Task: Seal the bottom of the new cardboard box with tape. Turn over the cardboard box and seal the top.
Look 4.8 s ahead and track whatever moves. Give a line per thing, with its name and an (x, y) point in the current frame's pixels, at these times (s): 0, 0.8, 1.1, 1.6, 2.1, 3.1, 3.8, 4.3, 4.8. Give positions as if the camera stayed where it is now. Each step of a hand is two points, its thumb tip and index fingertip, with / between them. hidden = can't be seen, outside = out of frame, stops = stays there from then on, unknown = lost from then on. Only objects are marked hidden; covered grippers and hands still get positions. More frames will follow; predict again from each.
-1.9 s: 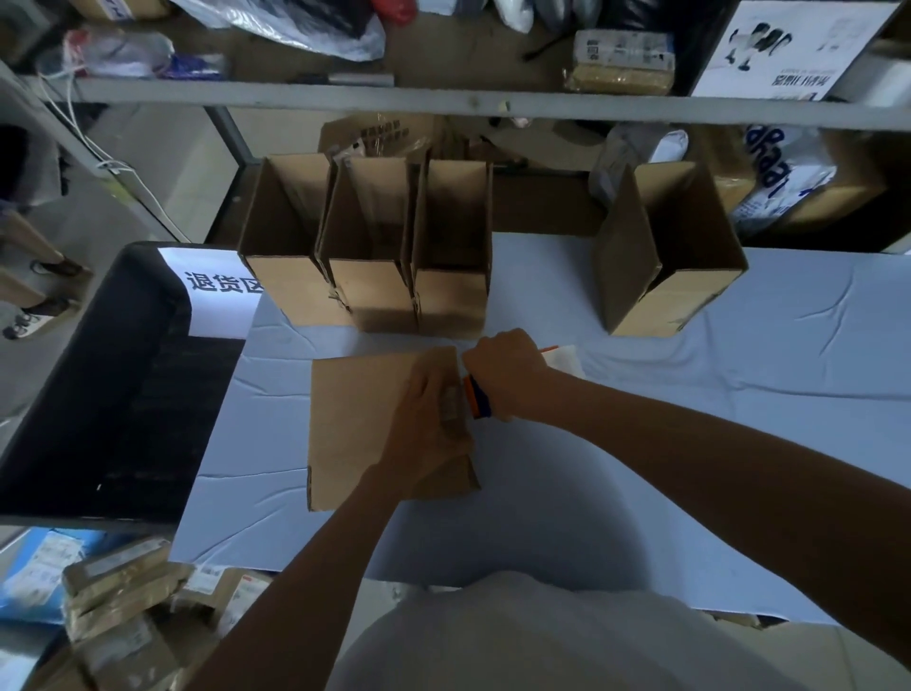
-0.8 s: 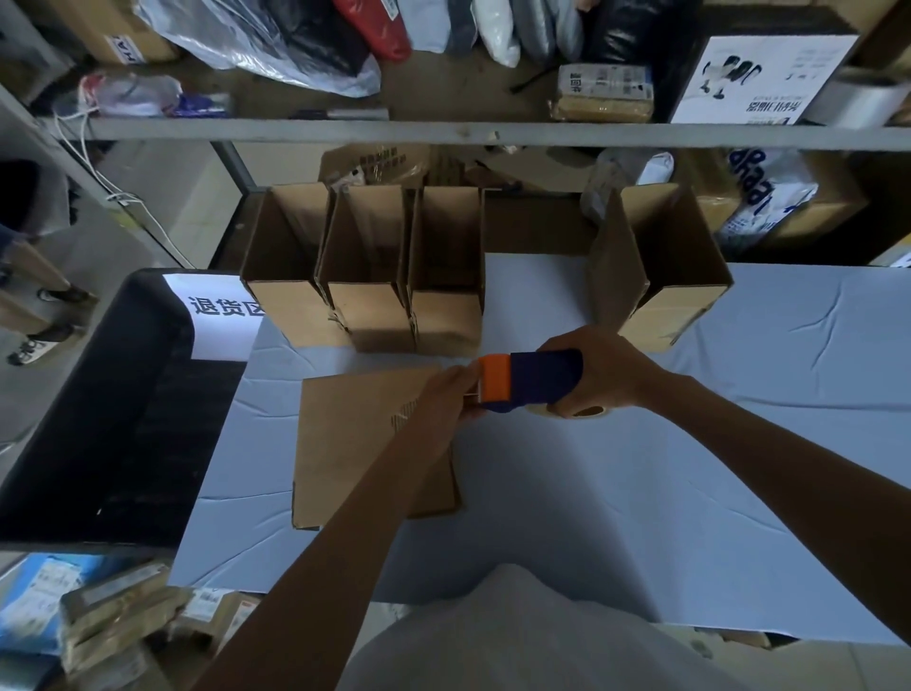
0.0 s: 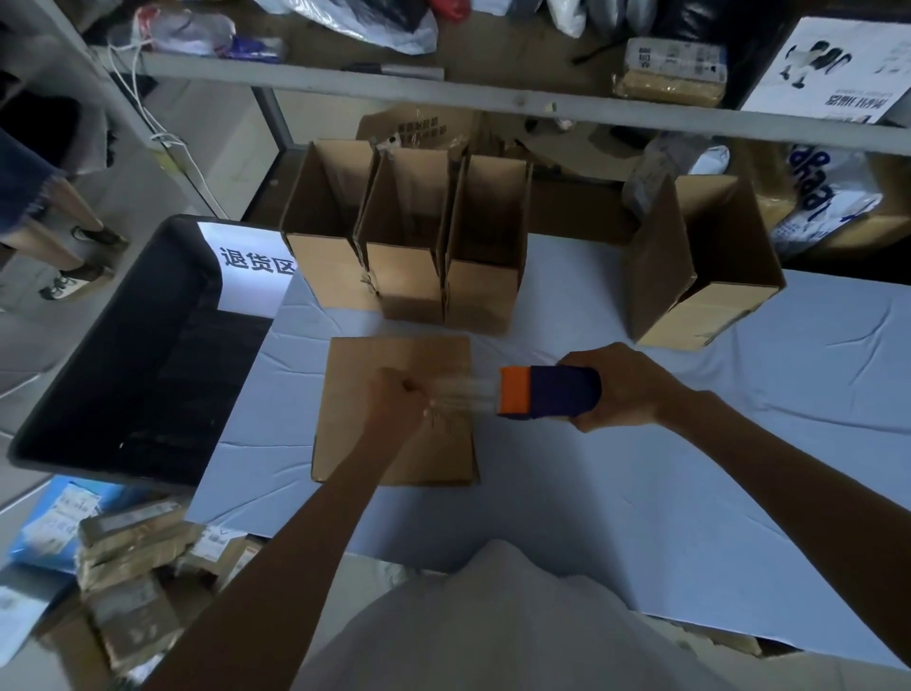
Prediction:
brown cardboard box: (396, 409) (396, 409) (396, 411) (395, 409) (402, 413) (393, 405) (415, 383) (435, 387) (431, 390)
orange and blue tape dispenser: (559, 392) (551, 412) (550, 411) (547, 410) (535, 412) (574, 380) (583, 400) stops
left hand: (416, 399)/(429, 404) (425, 405)/(437, 410) (437, 408)/(420, 378) (457, 412)/(463, 402) (463, 421)/(477, 409) (467, 378)/(463, 358) (444, 306)/(412, 281) (429, 374)/(356, 348) (398, 378)/(358, 363)
right hand: (575, 429)/(555, 385) (566, 446)/(550, 405) (562, 444)/(547, 403) (562, 446)/(545, 405) (549, 441)/(541, 400) (582, 402)/(575, 361) (515, 382)/(522, 398) (437, 382)/(471, 335) (468, 356)/(473, 342)

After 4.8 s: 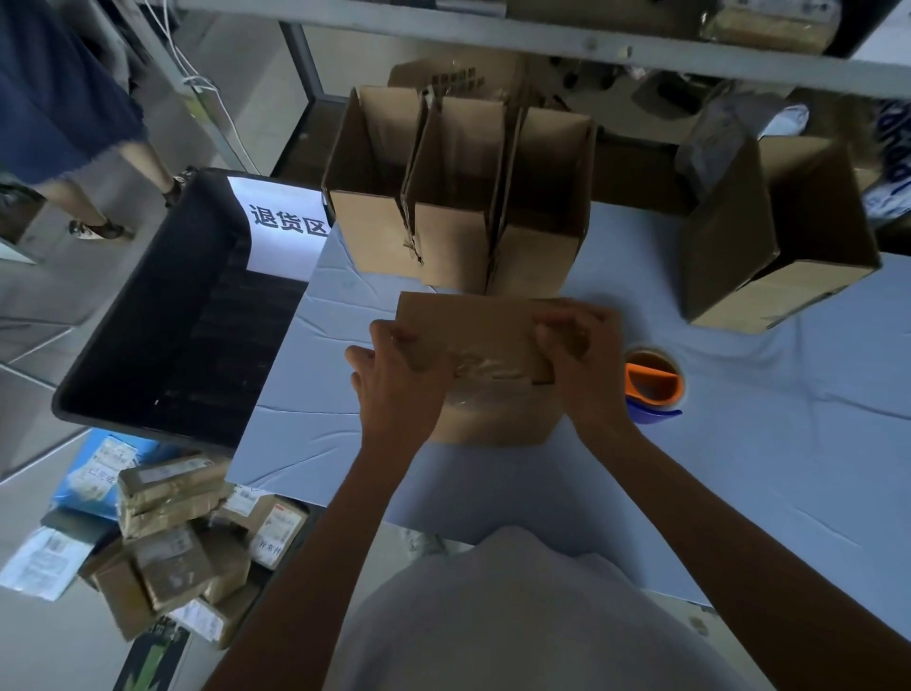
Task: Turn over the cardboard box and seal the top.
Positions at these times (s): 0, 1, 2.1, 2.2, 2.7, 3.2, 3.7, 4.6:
left hand: (452, 351)/(410, 334) (449, 342)/(412, 329) (463, 339)/(481, 334) (468, 336)/(487, 337) (463, 344)/(482, 341) (463, 357)/(475, 297) (484, 334)/(483, 304) (456, 338)/(463, 338)
right hand: (528, 331)/(536, 316) (488, 349)/(530, 316) (504, 336)/(499, 329) (512, 330)/(509, 323) (503, 341)/(506, 329) (521, 339)/(509, 289) (526, 328)/(521, 298) (518, 344)/(516, 337)

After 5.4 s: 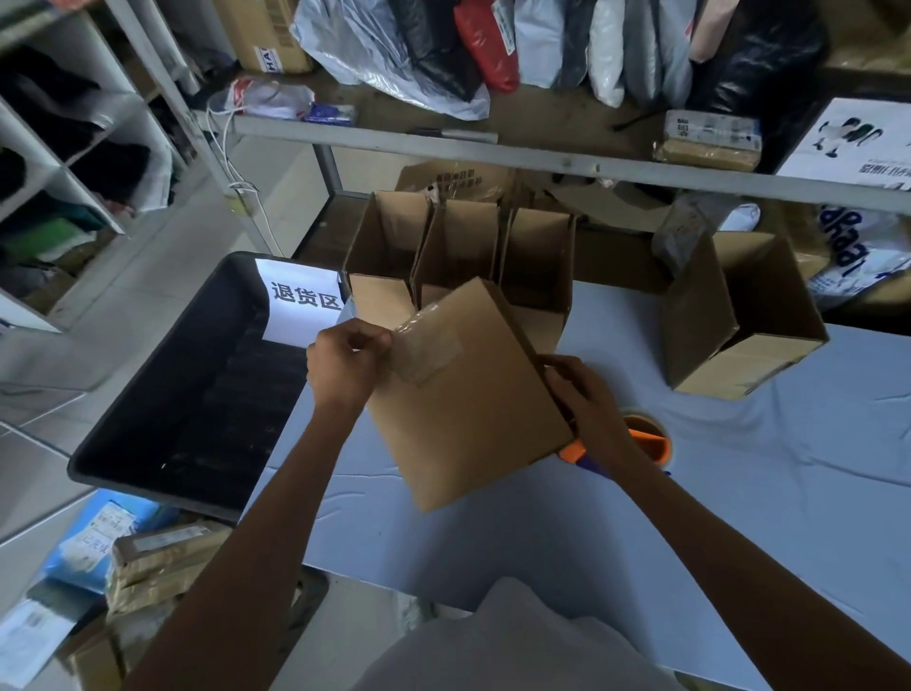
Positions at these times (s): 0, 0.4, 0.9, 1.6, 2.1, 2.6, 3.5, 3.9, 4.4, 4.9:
brown cardboard box: (465, 392) (459, 425) (421, 439) (445, 458) (481, 475) (462, 476) (454, 449) (447, 450) (453, 466) (448, 464)
left hand: (379, 335)/(389, 332) (399, 360)/(381, 334) (430, 370)/(449, 350) (471, 348)/(484, 324) (477, 435)/(485, 382) (482, 389)/(492, 379) (504, 399)/(514, 409) (509, 394)/(520, 405) (522, 426)/(531, 427) (526, 415)/(530, 394)
right hand: (547, 370)/(536, 363) (536, 393)/(518, 382) (508, 400)/(495, 400) (492, 416)/(487, 414) (522, 431)/(523, 425) (557, 409)/(597, 393) (518, 416)/(522, 437) (517, 458)/(521, 468) (535, 480)/(535, 490) (593, 464)/(618, 429)

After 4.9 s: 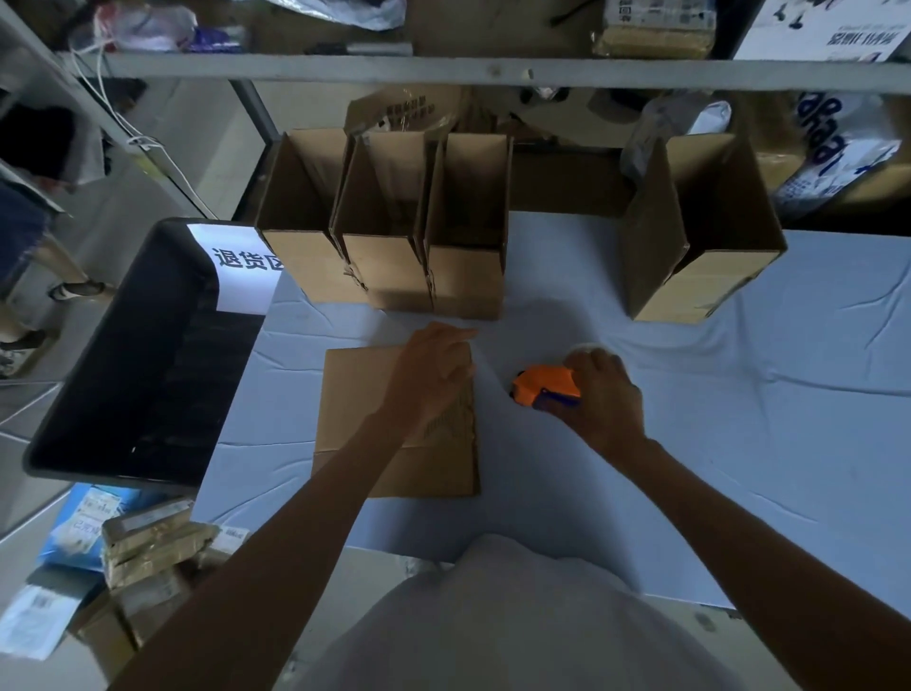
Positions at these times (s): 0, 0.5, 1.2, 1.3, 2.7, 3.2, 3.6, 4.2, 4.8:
orange and blue tape dispenser: (564, 383) (550, 370) (524, 393) (525, 393) (544, 391) (562, 375) (557, 368) (551, 373) (549, 375)
left hand: (466, 365)/(469, 342) (475, 364)/(483, 333) (466, 369)/(470, 351) (467, 369)/(471, 362) (416, 390)/(418, 401) (413, 387)/(420, 402) (427, 381)/(423, 401) (417, 383)/(425, 379) (453, 383)/(455, 372)
right hand: (542, 407)/(567, 369) (567, 404)/(561, 369) (546, 427)/(533, 373) (543, 428)/(531, 376) (554, 435)/(547, 388) (584, 414)/(567, 363) (586, 402)/(565, 357) (578, 405)/(556, 362) (575, 406)/(553, 363)

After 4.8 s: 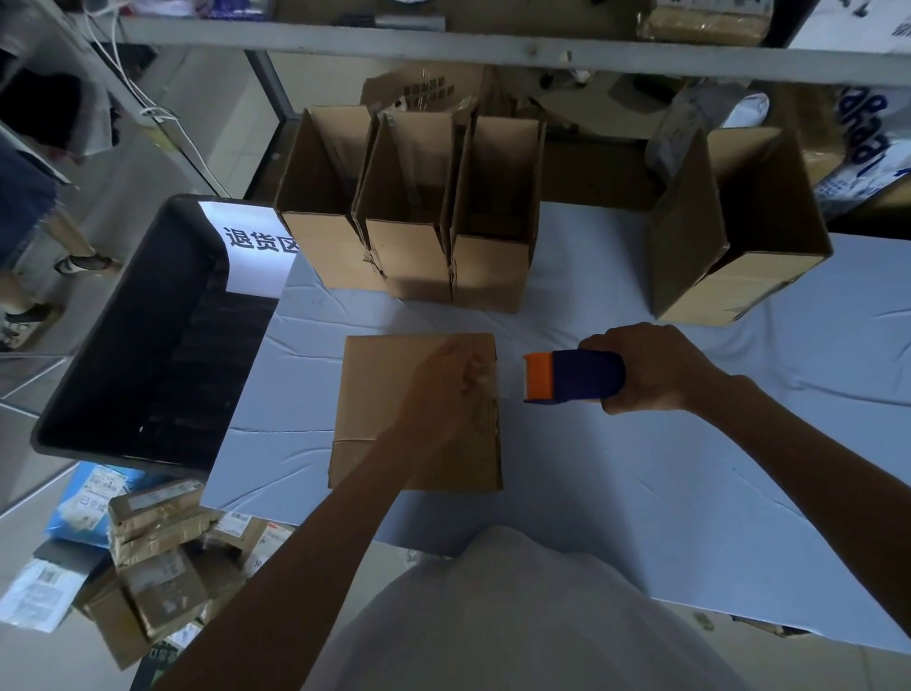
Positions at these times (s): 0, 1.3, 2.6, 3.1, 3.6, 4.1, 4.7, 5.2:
orange and blue tape dispenser: (578, 376) (601, 374) (584, 371) (613, 388) (604, 401) (600, 404) (584, 411) (568, 395)
left hand: (475, 379)/(477, 368) (482, 377)/(491, 369) (408, 366)/(424, 375) (428, 387)/(425, 399) (429, 400)/(429, 398) (429, 402)/(410, 386) (483, 413)/(487, 393) (478, 411)/(486, 391)
right hand: (602, 408)/(580, 363) (601, 402)/(591, 362) (598, 416)/(576, 349) (634, 429)/(608, 362) (625, 443)/(600, 380) (618, 442)/(594, 383) (596, 445)/(579, 396) (555, 408)/(545, 396)

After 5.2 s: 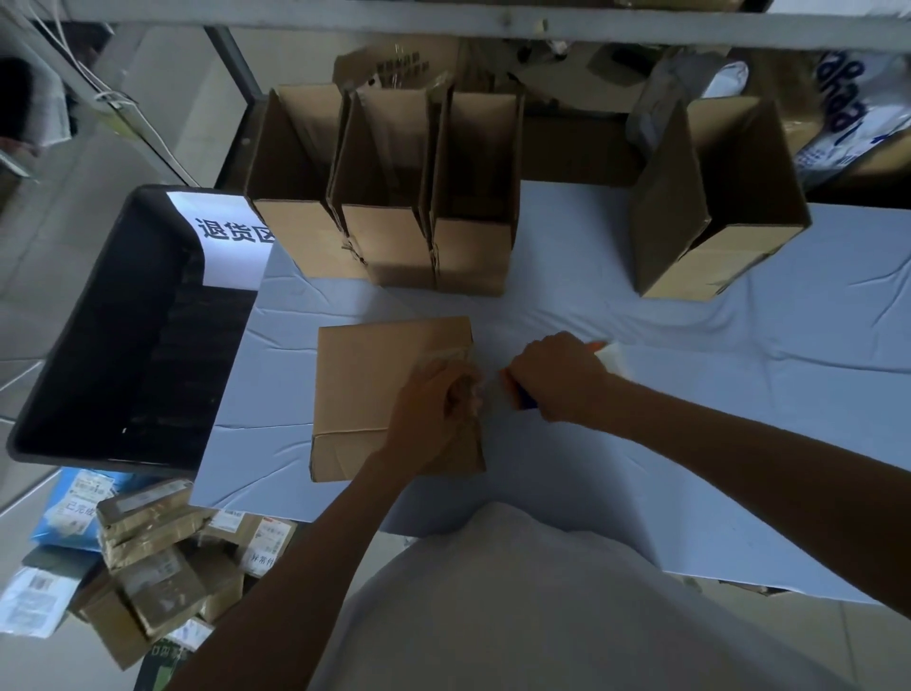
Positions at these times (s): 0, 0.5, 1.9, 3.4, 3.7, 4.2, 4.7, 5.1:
brown cardboard box: (396, 399) (391, 396) (416, 371) (417, 360) (411, 396) stops
orange and blue tape dispenser: (555, 376) (566, 345) (565, 379) stops
left hand: (466, 396)/(473, 376) (489, 396)/(479, 391) (404, 380)/(324, 347) (397, 368)/(396, 351) (358, 369)/(389, 365) (363, 380)/(379, 360) (390, 390)/(372, 331) (406, 399)/(368, 339)
right hand: (543, 390)/(532, 378) (571, 378)/(570, 311) (442, 368)/(460, 309) (444, 362)/(433, 337) (404, 365)/(400, 347) (406, 355)/(413, 343) (422, 390)/(422, 325) (410, 376)/(416, 324)

